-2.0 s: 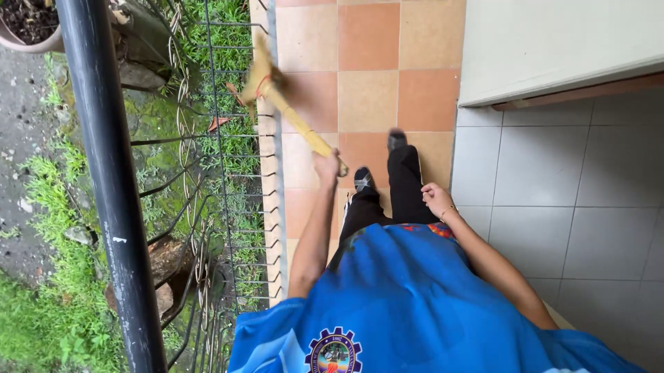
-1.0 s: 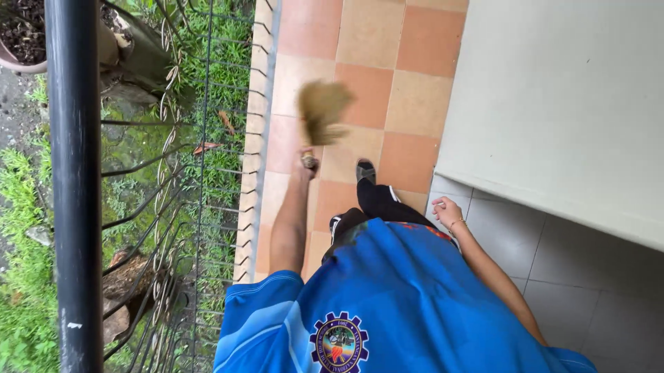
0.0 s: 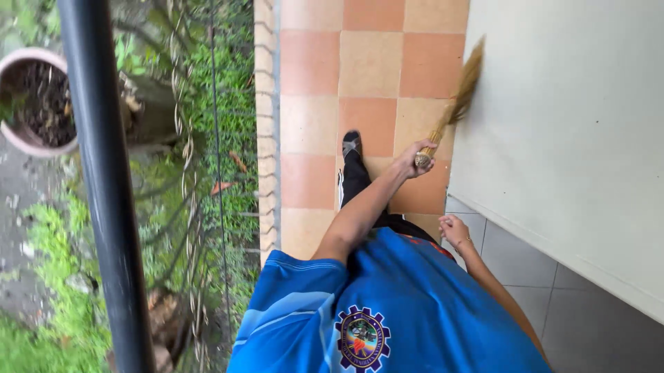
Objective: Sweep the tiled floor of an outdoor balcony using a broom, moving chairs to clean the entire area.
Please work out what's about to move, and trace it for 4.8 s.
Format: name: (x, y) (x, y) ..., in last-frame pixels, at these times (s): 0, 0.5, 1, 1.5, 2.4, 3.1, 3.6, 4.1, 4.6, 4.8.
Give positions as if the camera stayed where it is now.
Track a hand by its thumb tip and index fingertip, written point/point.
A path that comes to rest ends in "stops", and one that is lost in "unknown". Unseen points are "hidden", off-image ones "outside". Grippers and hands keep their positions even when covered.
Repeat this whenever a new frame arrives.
straw broom with yellow handle: (449, 112) (328, 71) outside outside outside outside outside outside (457, 24) (446, 57)
left hand: (434, 145)/(430, 148) (336, 106)/(335, 110) (349, 71)/(349, 77) (446, 19)/(446, 28) outside outside outside outside (450, 47)/(447, 45) (442, 85)/(440, 86)
right hand: (440, 223)/(438, 221) (431, 175)/(428, 173) (418, 147)/(416, 145) (451, 51)/(444, 52) (462, 39)/(460, 45) (466, 67)/(463, 72) (401, 6)/(398, 4) (403, 24)/(397, 29) (425, 68)/(426, 51) (424, 99)/(420, 89)

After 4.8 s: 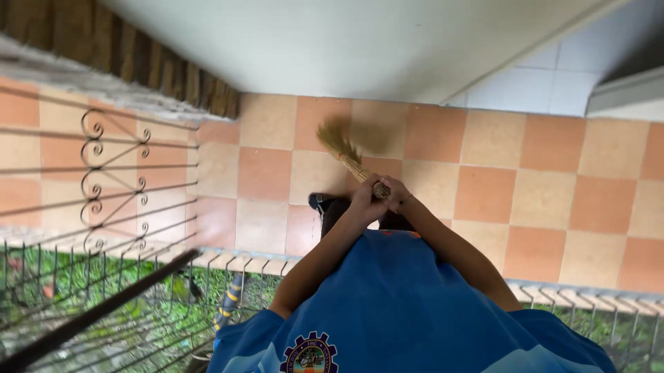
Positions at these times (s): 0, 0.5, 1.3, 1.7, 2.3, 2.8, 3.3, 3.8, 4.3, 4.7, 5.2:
straw broom with yellow handle: (351, 164) (458, 164) (601, 156) (594, 122) (613, 144) outside outside outside outside outside outside
left hand: (381, 176)/(382, 177) (477, 204)/(474, 202) (565, 193)/(542, 195) (596, 139)/(580, 139) outside outside outside outside outside outside outside
right hand: (382, 177)/(370, 178) (469, 189)/(459, 181) (558, 180)/(550, 179) (574, 168)/(565, 163) (630, 171)/(617, 172) outside outside outside outside outside outside

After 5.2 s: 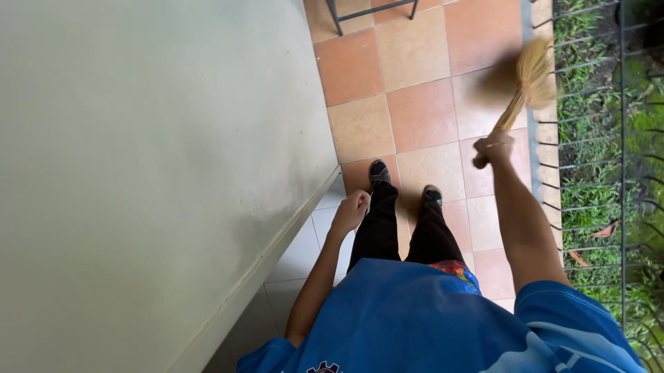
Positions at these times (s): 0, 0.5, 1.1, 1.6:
straw broom with yellow handle: (517, 104) (393, 162) (559, 115) (451, 154)
left hand: (368, 200)/(368, 202) (390, 189)/(386, 189) (380, 200)/(371, 196) (370, 224)/(368, 222)
right hand: (477, 148)/(494, 143) (451, 200)/(439, 183) (534, 162)/(530, 159) (486, 194)/(478, 194)

